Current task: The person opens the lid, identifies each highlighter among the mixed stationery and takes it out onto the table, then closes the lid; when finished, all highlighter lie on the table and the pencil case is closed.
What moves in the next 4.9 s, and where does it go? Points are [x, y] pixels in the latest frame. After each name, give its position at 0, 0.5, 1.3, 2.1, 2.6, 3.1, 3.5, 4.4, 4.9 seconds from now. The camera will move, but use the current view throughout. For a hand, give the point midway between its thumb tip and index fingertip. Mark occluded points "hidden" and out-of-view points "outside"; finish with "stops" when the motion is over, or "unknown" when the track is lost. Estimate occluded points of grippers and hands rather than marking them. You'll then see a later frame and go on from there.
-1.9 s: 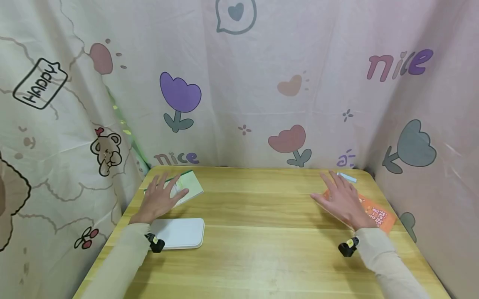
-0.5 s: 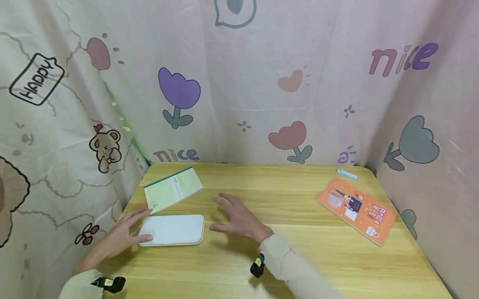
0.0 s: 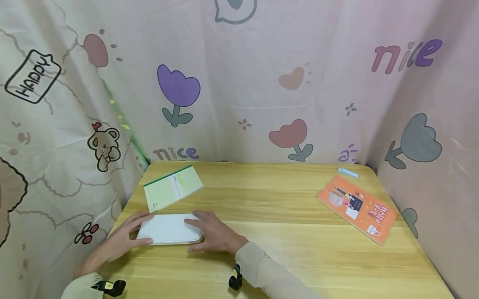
white pencil case: [170, 229] [173, 229] [213, 219] [221, 215] stops
left hand: [146, 229] [150, 230] [191, 220] [205, 218] [205, 219] [205, 219] [205, 218] [216, 218] [216, 217]
right hand: [180, 237] [187, 236] [226, 227] [229, 220] [229, 220] [229, 220] [229, 219] [223, 217] [223, 217]

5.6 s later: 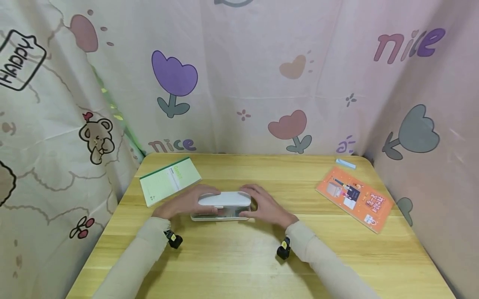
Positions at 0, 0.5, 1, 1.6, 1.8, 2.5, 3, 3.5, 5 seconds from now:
peach highlighter: hidden hidden [217, 202] [217, 202] [217, 202] [217, 202] [215, 202] [219, 202] [278, 179]
left hand: [213, 204] [210, 196] [184, 191] [200, 203] stops
right hand: [234, 204] [244, 207] [240, 195] [241, 188] [236, 194] [223, 206] [220, 205] [224, 204] [285, 178]

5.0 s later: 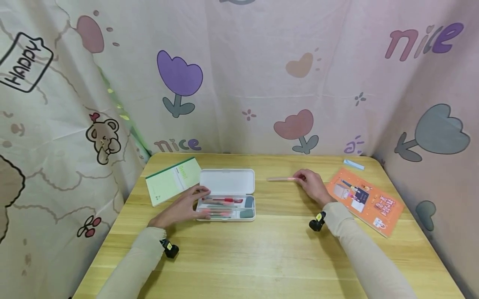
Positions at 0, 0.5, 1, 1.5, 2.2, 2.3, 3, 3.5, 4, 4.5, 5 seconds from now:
green highlighter: [218, 204] [218, 204] [218, 204] [218, 204] [218, 204] [218, 204] [220, 204] [227, 198] [266, 186] [284, 188] [284, 189]
right hand: [291, 179] [290, 182] [290, 182] [289, 181] [246, 196] [237, 203] [231, 209] [237, 202] [272, 188] [290, 190] [290, 191]

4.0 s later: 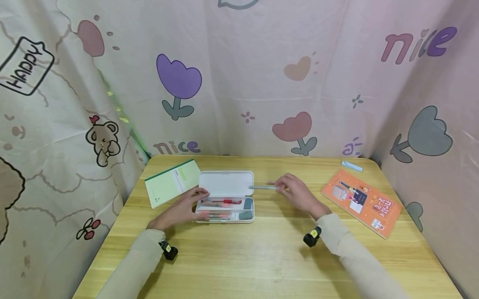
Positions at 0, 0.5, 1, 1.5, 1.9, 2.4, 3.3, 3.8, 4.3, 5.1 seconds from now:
green highlighter: [265, 188] [282, 189] stops
orange highlighter: [218, 207] [218, 207] [218, 207] [218, 207] [218, 207] [218, 207] [217, 207] [218, 207] [238, 195] [278, 198]
right hand: [271, 190] [289, 192] [289, 193] [289, 193] [284, 189] [241, 199] [223, 212] [222, 210] [246, 196] [288, 200]

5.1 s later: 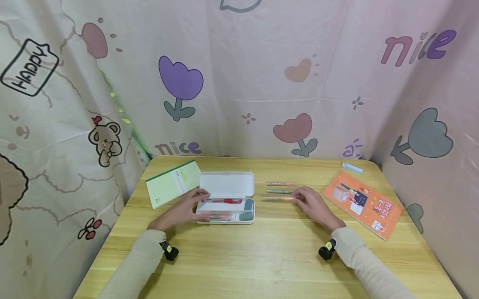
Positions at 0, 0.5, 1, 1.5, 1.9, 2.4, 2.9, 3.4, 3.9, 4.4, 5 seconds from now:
gray-blue highlighter: hidden hidden hidden hidden [216, 218] [216, 218] [216, 218] [216, 218] [216, 217] [222, 215] [271, 200]
right hand: [289, 201] [292, 202] [292, 202] [292, 201] [289, 194] [239, 207] [224, 220] [224, 221] [224, 220] [228, 216] [280, 204]

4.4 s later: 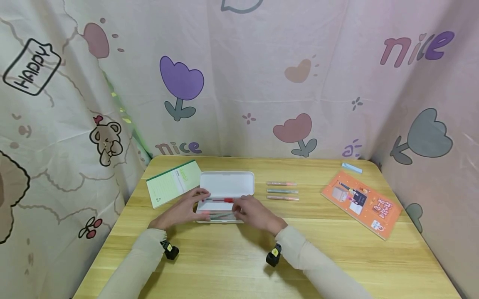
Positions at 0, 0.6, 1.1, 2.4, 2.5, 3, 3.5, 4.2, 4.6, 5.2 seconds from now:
gray-blue highlighter: [222, 214] [271, 200] [284, 206] stops
right hand: [228, 216] [280, 203] [293, 209] [278, 201] [268, 201] [226, 218] [223, 220] [222, 220] [222, 219] [230, 216]

